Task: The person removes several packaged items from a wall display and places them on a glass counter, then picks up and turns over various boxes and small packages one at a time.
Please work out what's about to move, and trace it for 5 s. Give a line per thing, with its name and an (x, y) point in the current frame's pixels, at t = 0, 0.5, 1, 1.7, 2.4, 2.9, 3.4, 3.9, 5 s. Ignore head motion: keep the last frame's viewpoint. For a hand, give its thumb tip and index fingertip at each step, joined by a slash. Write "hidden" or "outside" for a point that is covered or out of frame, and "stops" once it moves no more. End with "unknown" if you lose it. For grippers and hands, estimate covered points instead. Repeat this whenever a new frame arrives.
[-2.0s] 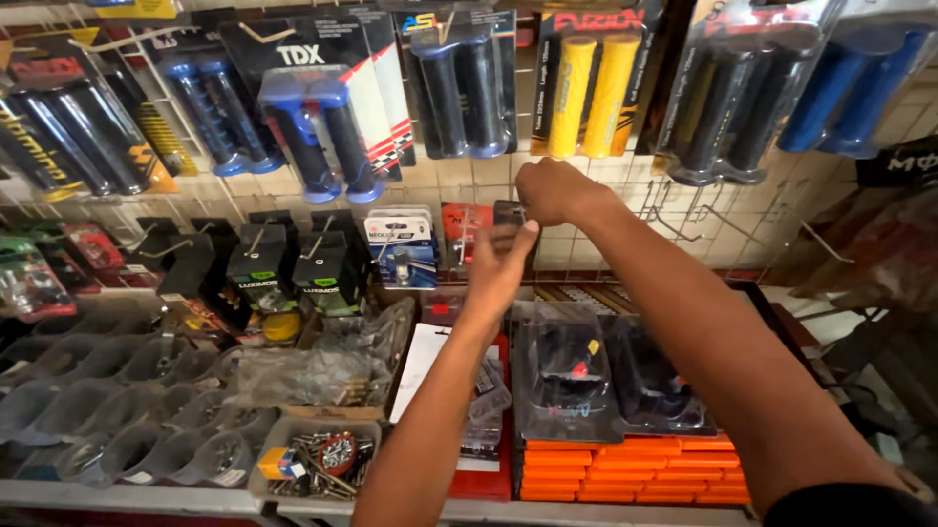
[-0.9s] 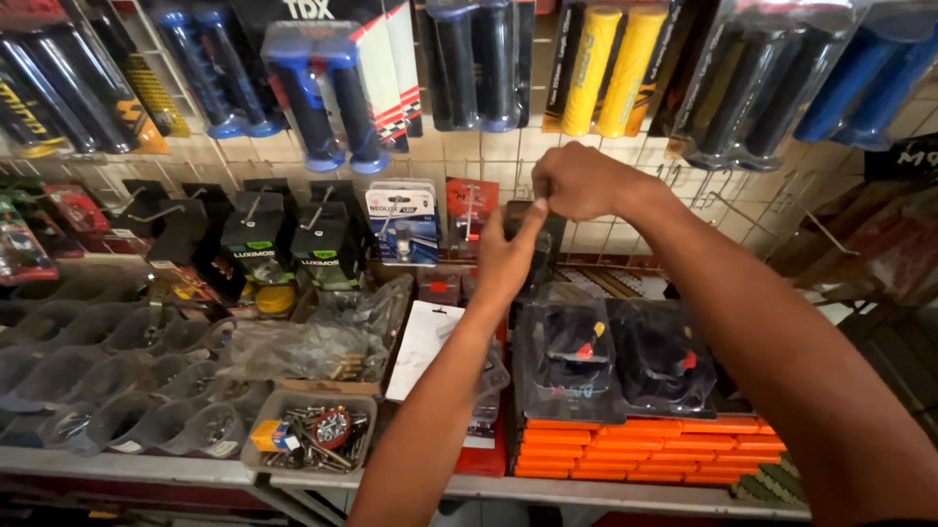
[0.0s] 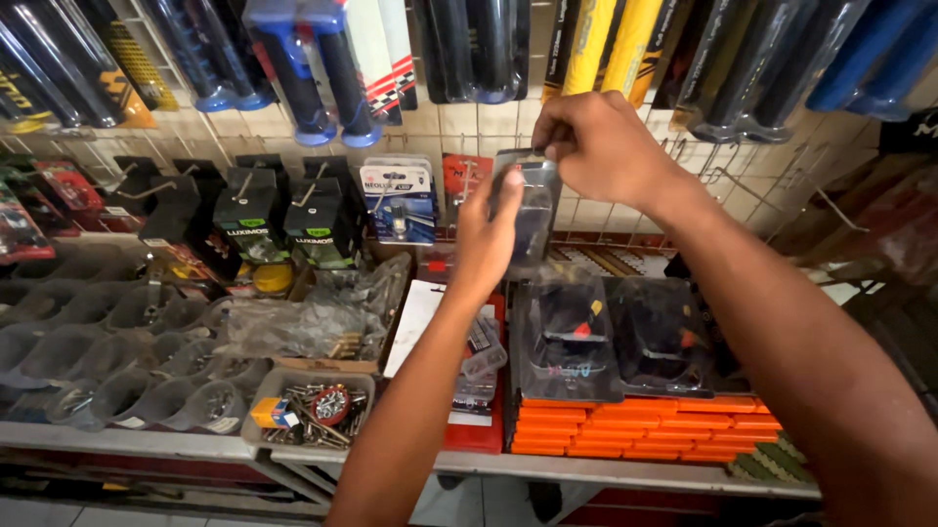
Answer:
gray blister pack with blue part: (526, 209) (484, 209) (396, 279) (296, 407) (308, 512) outside outside outside hidden
left hand: (517, 177)/(524, 171) (469, 298)/(460, 242) (413, 338)/(399, 293) (299, 473)/(291, 420) outside/(305, 521) outside outside outside unknown
right hand: (562, 148)/(545, 140) (527, 140)/(508, 127) (420, 258)/(376, 204) (303, 434)/(321, 386) outside/(325, 482) outside outside outside unknown

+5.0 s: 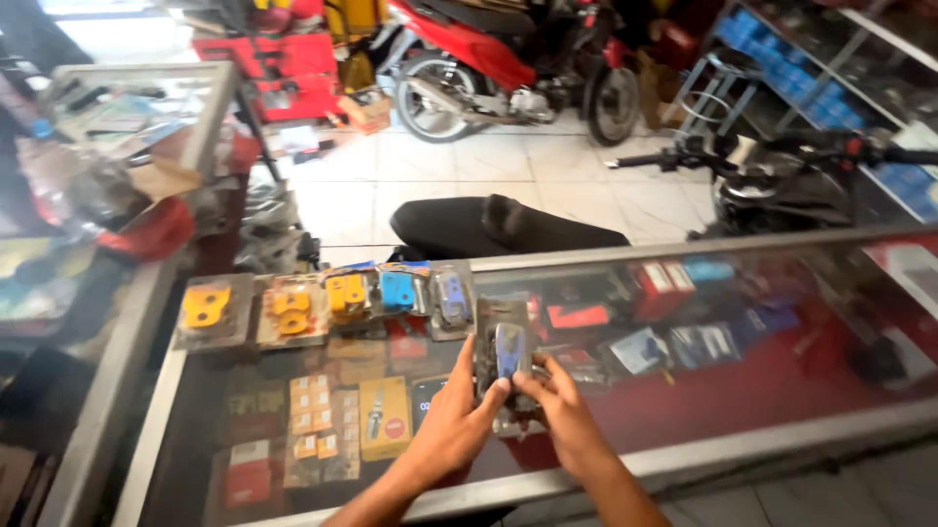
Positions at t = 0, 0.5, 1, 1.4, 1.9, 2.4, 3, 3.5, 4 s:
gray blister pack with blue part: (506, 356) (489, 306) (475, 314) stops
left hand: (502, 384)/(468, 333) (453, 342)/(442, 298) (469, 369)/(459, 306) (464, 370)/(458, 306) (458, 364)/(455, 302) (466, 367)/(452, 306) (451, 389)/(452, 366) (445, 387)/(446, 381) (443, 371)/(445, 360)
right hand: (521, 377)/(519, 361) (493, 315)/(495, 309) (480, 323)/(485, 311) (479, 320)/(494, 304) (475, 322)/(490, 305) (476, 322)/(487, 306) (484, 318)/(488, 306) stops

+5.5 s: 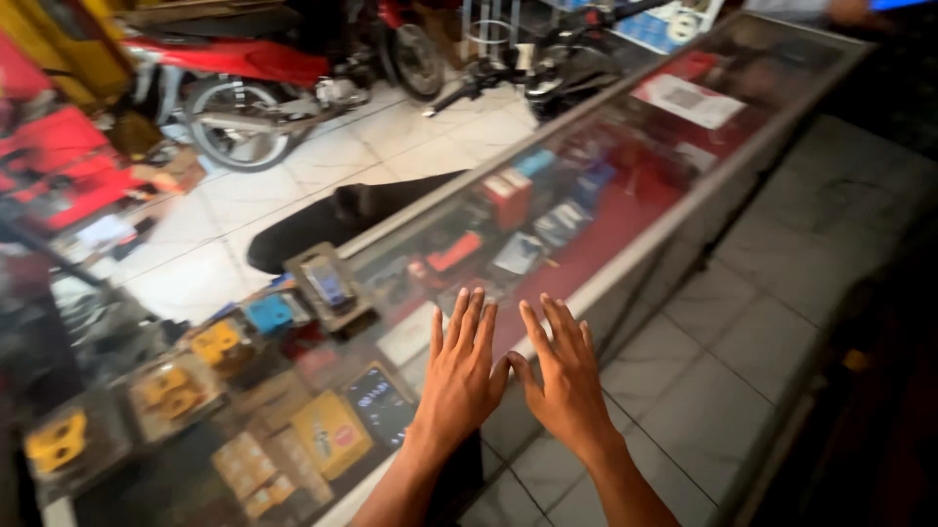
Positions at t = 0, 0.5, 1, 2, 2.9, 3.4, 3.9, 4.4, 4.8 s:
left hand: (506, 359)/(490, 303) (692, 446)/(707, 395) outside outside unknown
right hand: (512, 359)/(527, 305) (702, 448)/(734, 411) outside outside unknown

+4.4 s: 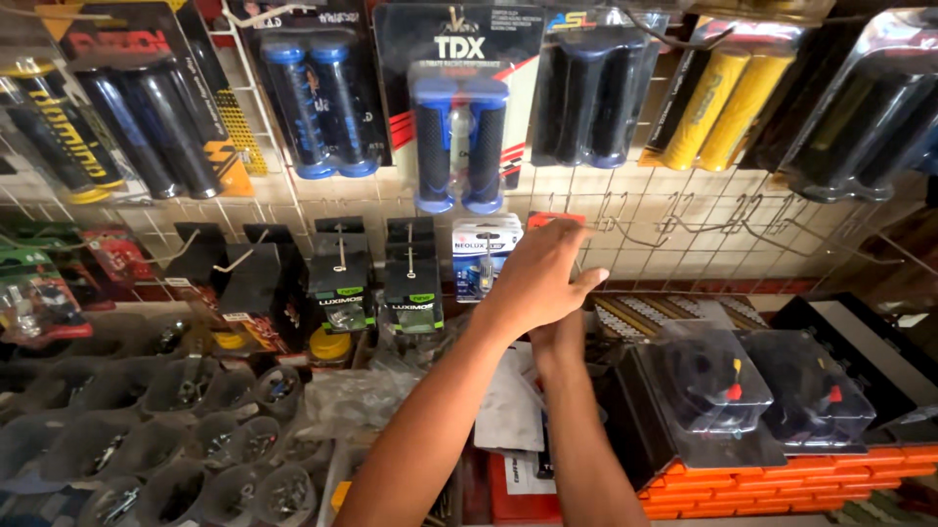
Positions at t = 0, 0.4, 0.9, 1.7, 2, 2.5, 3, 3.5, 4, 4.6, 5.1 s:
red blister pack with red part: (557, 234) (557, 239) (559, 242) (570, 304) (570, 322) (564, 328) (568, 336) (486, 402) outside outside hidden
left hand: (602, 275)/(588, 233) (601, 280)/(576, 229) (605, 283)/(576, 226) (608, 278)/(586, 257) (606, 278)/(589, 273) (589, 286)/(594, 274) (600, 309)/(564, 271) (529, 437)/(497, 416) outside outside unknown
right hand: (572, 275)/(547, 262) (559, 268)/(538, 255) (547, 276)/(537, 259) (569, 355)/(574, 320) (564, 375)/(565, 338) (564, 377)/(565, 341) (573, 394)/(576, 347) (551, 456)/(530, 426) outside outside unknown

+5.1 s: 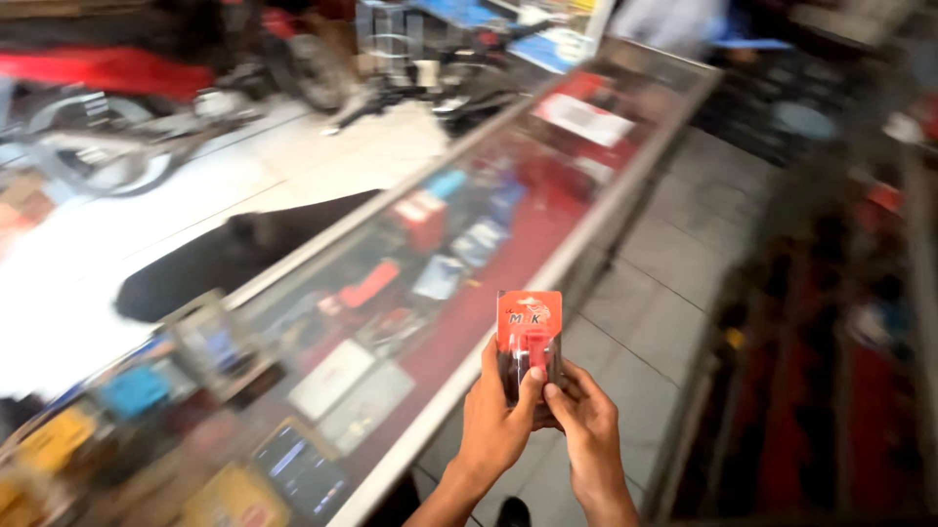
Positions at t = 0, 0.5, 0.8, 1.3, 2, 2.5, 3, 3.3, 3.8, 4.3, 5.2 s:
red blister pack with red part: (529, 351) (433, 330) (411, 336) (372, 343) (348, 341) (351, 340) (345, 336) (346, 334) (345, 333) (343, 329) (338, 322)
left hand: (538, 371)/(506, 330) (453, 369)/(400, 350) (436, 368)/(396, 353) (439, 379)/(381, 369) (377, 397)/(342, 361) (362, 394)/(339, 359) (360, 385)/(331, 358) (363, 384)/(329, 354) (360, 386)/(328, 359) (280, 419)/(232, 369) (280, 433)/(250, 368)
right hand: (552, 386)/(546, 357) (464, 367)/(454, 329) (437, 357)/(429, 330) (397, 353)/(388, 335) (366, 349)/(365, 323) (367, 370)/(346, 327) (363, 364)/(343, 319) (368, 366)/(342, 316) (364, 368)/(341, 319) (347, 393)/(295, 333) (332, 389)/(280, 357)

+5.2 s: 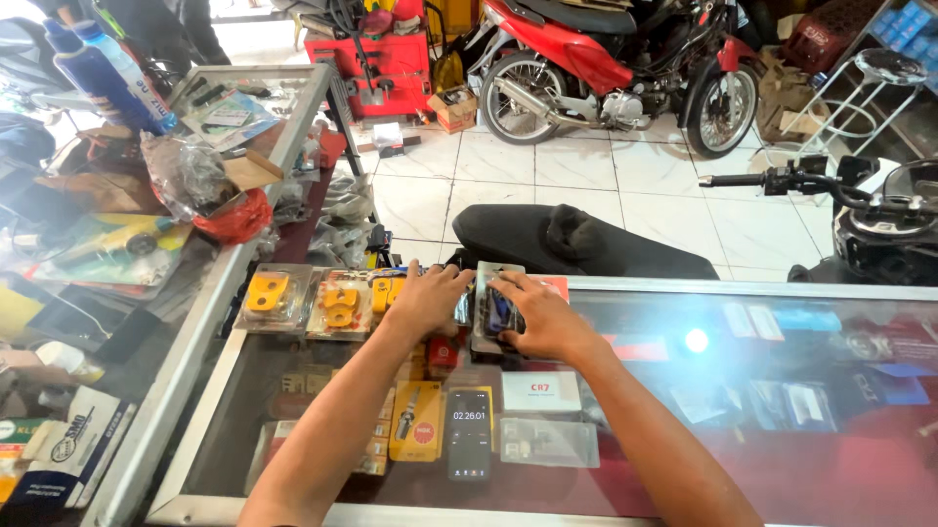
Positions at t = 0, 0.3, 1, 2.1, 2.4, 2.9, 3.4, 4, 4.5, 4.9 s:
red blister pack with red part: (551, 294) (551, 294) (553, 320) (617, 288) (617, 288) (617, 288) hidden hidden hidden hidden
left hand: (448, 334)/(469, 274) (446, 340)/(467, 269) (506, 358)/(524, 284) (632, 371)/(660, 322) (716, 462)/(768, 417) outside outside unknown
right hand: (503, 339)/(492, 283) (503, 344)/(494, 282) (555, 358)/(551, 286) (642, 380)/(664, 334) (724, 482)/(764, 445) outside outside unknown

